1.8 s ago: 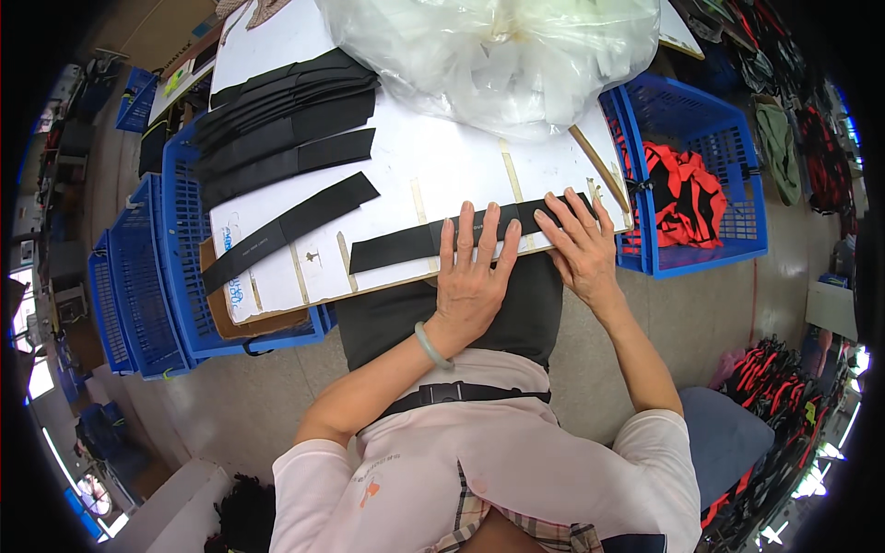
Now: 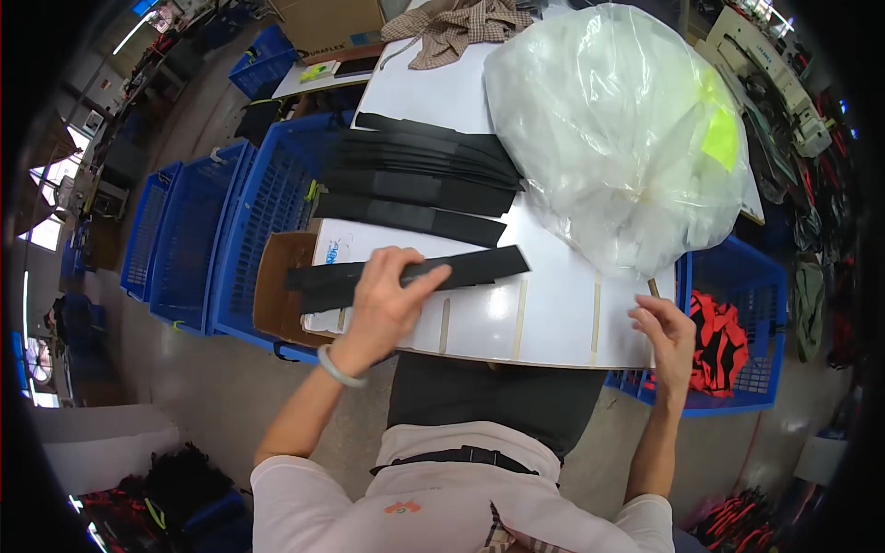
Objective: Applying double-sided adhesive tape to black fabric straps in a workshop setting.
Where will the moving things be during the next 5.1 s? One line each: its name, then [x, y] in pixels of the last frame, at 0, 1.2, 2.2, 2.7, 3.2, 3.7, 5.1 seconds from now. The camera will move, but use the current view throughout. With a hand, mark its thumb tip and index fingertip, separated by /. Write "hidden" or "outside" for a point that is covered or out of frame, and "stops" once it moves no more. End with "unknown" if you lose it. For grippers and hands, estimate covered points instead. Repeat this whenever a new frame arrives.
black fabric strap: [415, 189] [406, 193] [397, 210] [475, 269] [506, 252] [520, 282] [485, 300]
left hand: [423, 294]/[444, 271] [395, 244]/[393, 234] [359, 195]/[382, 180] [462, 221]/[490, 234] [489, 203]/[519, 231] [514, 215]/[515, 254] [505, 264]/[498, 289]
right hand: [642, 314]/[638, 300] [426, 227]/[428, 210] [420, 220]/[427, 225] [490, 301]/[506, 316] [531, 297]/[548, 284] [529, 313]/[542, 296] [603, 242]/[609, 245]

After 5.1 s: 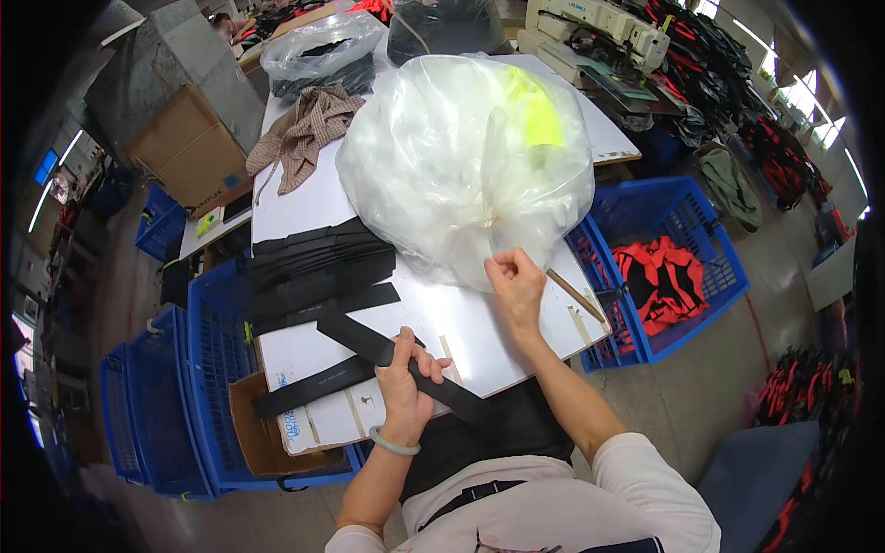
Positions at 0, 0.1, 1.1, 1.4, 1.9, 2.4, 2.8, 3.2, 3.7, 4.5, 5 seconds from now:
black fabric strap: [409, 365] [414, 351] [419, 364] [414, 367] [420, 375] [414, 372] [414, 371] [412, 370] [409, 372] [430, 383] [496, 368]
small translucent white strip: hidden [487, 295] [446, 351] [454, 358] [465, 391] [462, 382] [450, 384] [438, 383] hidden hidden hidden
left hand: [411, 329]/[417, 351] [438, 329]/[441, 332] [454, 361]/[459, 344] [444, 352]/[445, 345] [359, 325]/[390, 346] [352, 336]/[389, 346] [351, 332]/[385, 344] [355, 329]/[389, 347] [347, 330]/[381, 347] [446, 378]/[467, 366] [508, 413]/[508, 372]
right hand: [491, 266]/[497, 265] [493, 309]/[501, 304] [481, 376]/[483, 364] [469, 373]/[471, 358] [479, 402]/[485, 390] [468, 392]/[486, 386] [465, 401]/[476, 388] [445, 393]/[447, 380] [436, 421]/[427, 385] [486, 392]/[483, 376] [534, 368]/[530, 357]

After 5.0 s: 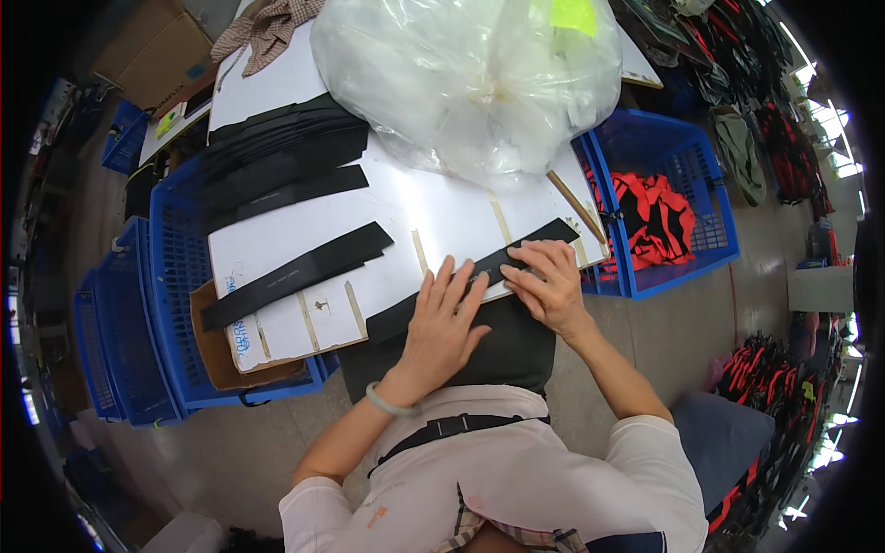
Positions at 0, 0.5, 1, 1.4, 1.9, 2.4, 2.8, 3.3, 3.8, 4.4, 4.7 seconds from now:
black fabric strap: [473, 278] [467, 278] [460, 280] [460, 281] [464, 280] [472, 277] [475, 278] [446, 317] [307, 275] [292, 277] [292, 277]
black fabric strap: hidden hidden hidden hidden [274, 173] [274, 173] [274, 173] [274, 173] [273, 178] [306, 245] [348, 238]
left hand: [483, 333]/[487, 286] [470, 298]/[479, 263] [490, 306]/[501, 268] [491, 306]/[502, 267] [498, 302]/[503, 270] [509, 299]/[509, 259] [499, 301]/[507, 268] [475, 322]/[486, 296] [330, 284]/[319, 252] [262, 248]/[270, 213] [327, 219]/[349, 213]
right hand: [516, 283]/[513, 270] [532, 292]/[530, 269] [533, 293]/[528, 271] [539, 289]/[529, 270] [540, 287]/[533, 270] [422, 296]/[416, 274] [402, 302]/[403, 287] [485, 220]/[485, 219] [303, 187]/[297, 173] [336, 247]/[342, 249] [393, 276]/[403, 268]

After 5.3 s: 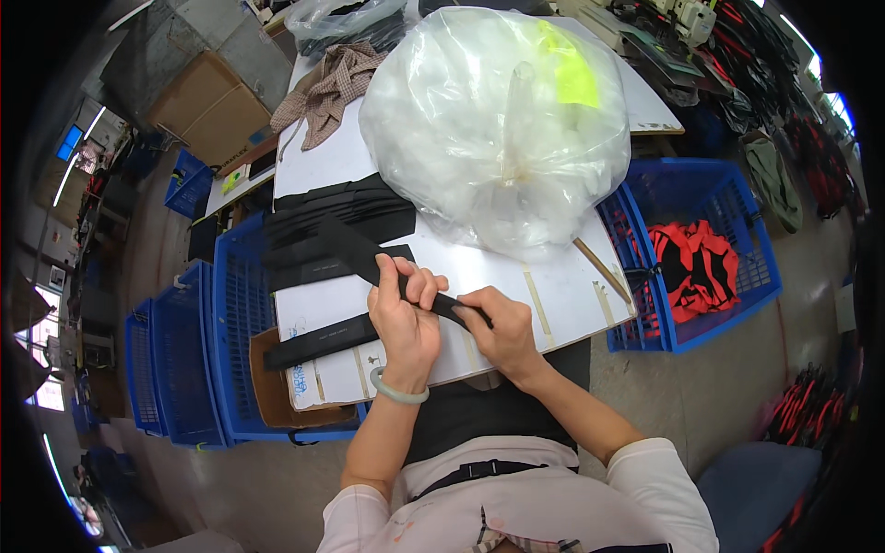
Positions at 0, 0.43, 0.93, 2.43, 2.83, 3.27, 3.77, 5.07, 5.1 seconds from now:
black fabric strap: [419, 288] [416, 288] [416, 305] [488, 188] [419, 201] [387, 219] [359, 220] [426, 201] [425, 204]
large clear plastic bag of white pieces: [498, 127] [498, 127] [498, 127] [482, 97] [463, 92] [448, 95] [440, 92] [449, 84] [452, 84]
left hand: [370, 259]/[401, 272] [403, 263]/[432, 267] [407, 264]/[413, 290] [495, 143]/[499, 144] [426, 161]/[416, 160] [376, 185]/[370, 184] [369, 178]/[358, 182] [435, 136]/[444, 150] [441, 143]/[447, 157]
right hand: [462, 312]/[470, 301] [453, 321]/[464, 293] [510, 231]/[508, 219] [600, 66]/[608, 83] [581, 38]/[586, 56] outside/[595, 6] outside [584, 217]/[600, 208] [595, 251]/[609, 240]

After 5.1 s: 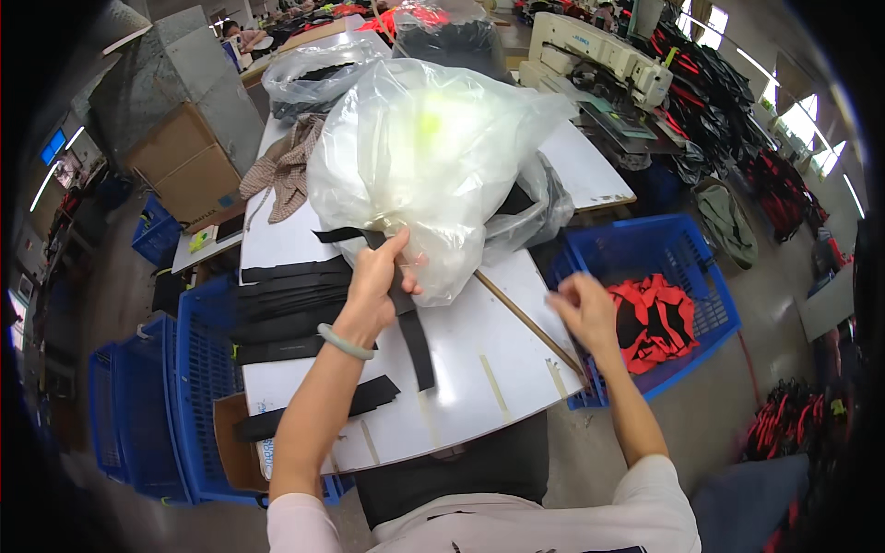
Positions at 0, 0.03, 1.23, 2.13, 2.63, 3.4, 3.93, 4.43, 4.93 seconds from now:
black fabric strap: [394, 283] [394, 286] [479, 250] [443, 239] [358, 222] [383, 202] [391, 192] [394, 207] [364, 217]
large clear plastic bag of white pieces: [422, 169] [426, 169] [476, 190] [470, 185] [454, 194] [450, 190] [447, 182] [457, 187] [450, 203]
wooden stick: [528, 322] [528, 322] [518, 329] [509, 332] [485, 304] [511, 317] [522, 306] [527, 319] [485, 335]
left hand: [407, 228]/[414, 241] [412, 235]/[417, 247] [516, 255]/[510, 250] [481, 244]/[479, 242] [381, 212]/[379, 214] [406, 187]/[398, 190] [409, 182]/[402, 183] [412, 191]/[403, 193] [387, 176]/[381, 187]
right hand: [544, 299]/[559, 289] [554, 330]/[567, 319] [522, 347]/[502, 346] [544, 392]/[548, 384] [530, 325]/[520, 310] [570, 369]/[570, 351] [554, 343]/[555, 327] [571, 383]/[574, 362] [547, 367]/[550, 358]

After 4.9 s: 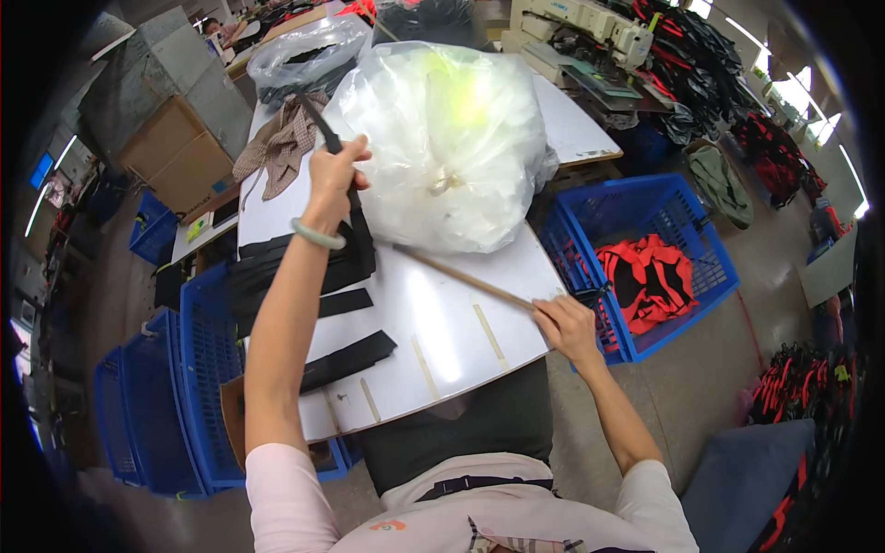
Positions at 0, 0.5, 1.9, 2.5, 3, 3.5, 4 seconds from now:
black fabric strap: [346, 180] [335, 353] [392, 341] [385, 345] [390, 348] [386, 354] [382, 357]
small translucent white strip: hidden hidden [430, 341] [427, 349] [421, 340] [421, 366] [419, 370]
left hand: [366, 139]/[361, 150] [295, 295]/[312, 310] [439, 353]/[436, 313] [428, 339]/[430, 335] [398, 311]/[407, 324] [336, 312]/[368, 326] [315, 317]/[350, 326]
right hand: [539, 316]/[540, 306] [497, 261]/[500, 250] [449, 365]/[454, 351] [428, 359]/[436, 345] [420, 345]/[433, 343] [423, 375]/[444, 370] [441, 390]/[453, 376]

